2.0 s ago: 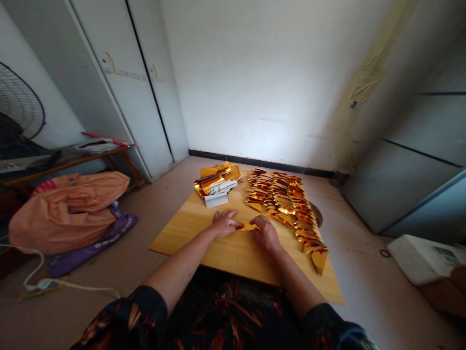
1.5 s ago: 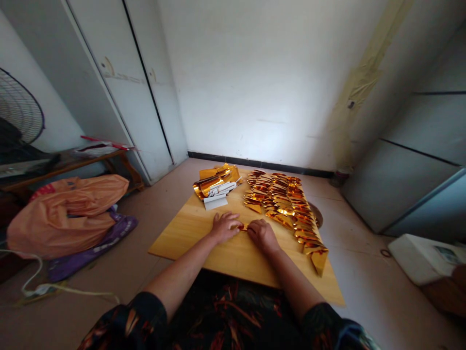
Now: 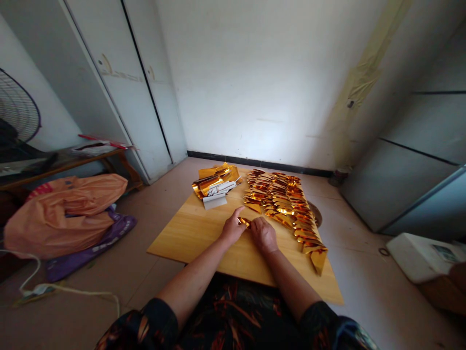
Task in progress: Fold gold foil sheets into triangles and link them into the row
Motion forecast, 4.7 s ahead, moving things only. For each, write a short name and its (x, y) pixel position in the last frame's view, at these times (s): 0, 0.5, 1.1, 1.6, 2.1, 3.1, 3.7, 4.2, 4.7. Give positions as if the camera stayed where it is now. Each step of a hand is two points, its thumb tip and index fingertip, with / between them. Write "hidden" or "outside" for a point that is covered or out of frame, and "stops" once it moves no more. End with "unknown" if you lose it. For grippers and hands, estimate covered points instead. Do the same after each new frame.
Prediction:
left hand: (244, 225)/(243, 208) (243, 223)/(238, 204) (248, 225)/(235, 202) (241, 222)/(242, 209) (236, 221)/(240, 211) (240, 221)/(244, 220) stops

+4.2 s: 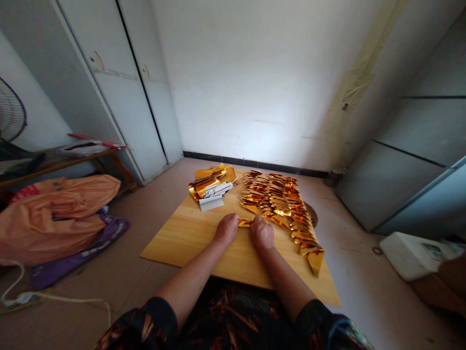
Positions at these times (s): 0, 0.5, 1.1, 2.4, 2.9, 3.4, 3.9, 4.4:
gold foil sheet: (245, 223) (245, 222) (247, 221) (254, 204) (255, 204) (254, 204) (253, 205) hidden
left hand: (236, 220)/(238, 223) (236, 219)/(239, 221) (238, 220)/(240, 217) (246, 205)/(247, 205) (247, 204)/(248, 204) (248, 205)/(246, 203) (245, 205)/(246, 201) (215, 187)/(214, 183)
right hand: (255, 222)/(254, 224) (257, 223)/(254, 224) (257, 221)/(256, 223) (265, 207)/(264, 210) (265, 205)/(264, 207) (265, 204)/(265, 207) (259, 214)/(258, 216) (250, 230)/(249, 234)

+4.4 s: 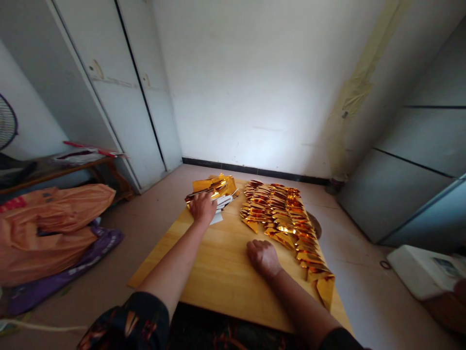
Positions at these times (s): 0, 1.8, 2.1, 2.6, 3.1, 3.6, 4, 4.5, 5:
gold foil sheet with white back: (210, 192) (247, 234) (244, 251) (243, 250) (245, 257) (243, 256) (245, 248) stops
left hand: (214, 200)/(213, 196) (242, 249)/(240, 245) (231, 252)/(226, 266) (240, 294)/(247, 256) (241, 278)/(247, 265) (239, 288)/(245, 266) (238, 248)/(240, 241) (237, 244)/(235, 231) (236, 242)/(235, 237)
right hand: (252, 247)/(251, 252) (254, 230)/(258, 221) unknown

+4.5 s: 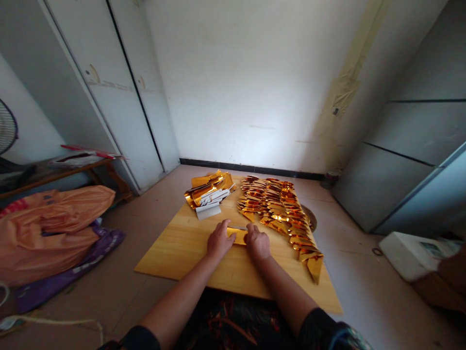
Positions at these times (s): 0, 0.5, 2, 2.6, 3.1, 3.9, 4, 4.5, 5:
left hand: (234, 233)/(232, 222) (234, 233)/(233, 228) (228, 235)/(234, 224) (230, 233)/(233, 233) (232, 232)/(233, 236) (239, 237)/(234, 233) stops
right hand: (250, 233)/(248, 231) (251, 230)/(250, 228) (253, 230)/(252, 228) (252, 230)/(252, 227) (249, 234)/(250, 228) (244, 237)/(244, 239) (242, 243)/(242, 245) (247, 251)/(246, 251) (249, 245)/(251, 249)

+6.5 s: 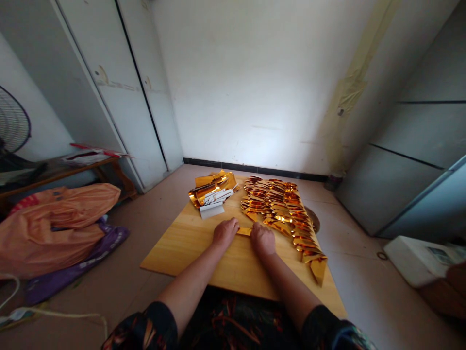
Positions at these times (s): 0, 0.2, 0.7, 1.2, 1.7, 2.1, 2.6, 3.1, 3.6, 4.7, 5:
left hand: (237, 226)/(237, 224) (235, 225)/(237, 220) (235, 227)/(237, 220) (239, 229)/(240, 233) (236, 236)/(241, 235) (233, 239)/(242, 238) (241, 236)/(239, 237) (242, 233)/(242, 235) (241, 233)/(242, 232) (236, 231)/(241, 232) (238, 235)/(241, 228)
right hand: (255, 229)/(254, 230) (254, 230)/(254, 230) (255, 229)/(255, 230) (251, 232)/(250, 233) (247, 240)/(245, 237) (246, 242)/(244, 239) (254, 241)/(255, 245) (252, 237)/(253, 242) (247, 234)/(250, 233) (263, 236)/(256, 226) (258, 236)/(255, 229)

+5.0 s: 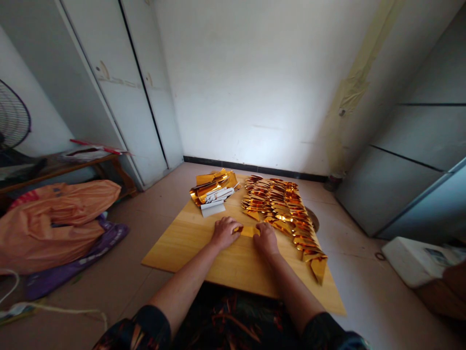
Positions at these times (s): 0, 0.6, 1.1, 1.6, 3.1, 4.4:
left hand: (239, 233)/(242, 227) (236, 232)/(238, 233) (239, 235)/(241, 234) (240, 232)/(241, 234) (239, 226)/(237, 229) (243, 233)/(243, 237)
right hand: (259, 234)/(255, 228) (260, 236)/(255, 235) (257, 236)/(255, 238) (257, 236)/(254, 234) (257, 230)/(255, 230) (255, 228)/(258, 228)

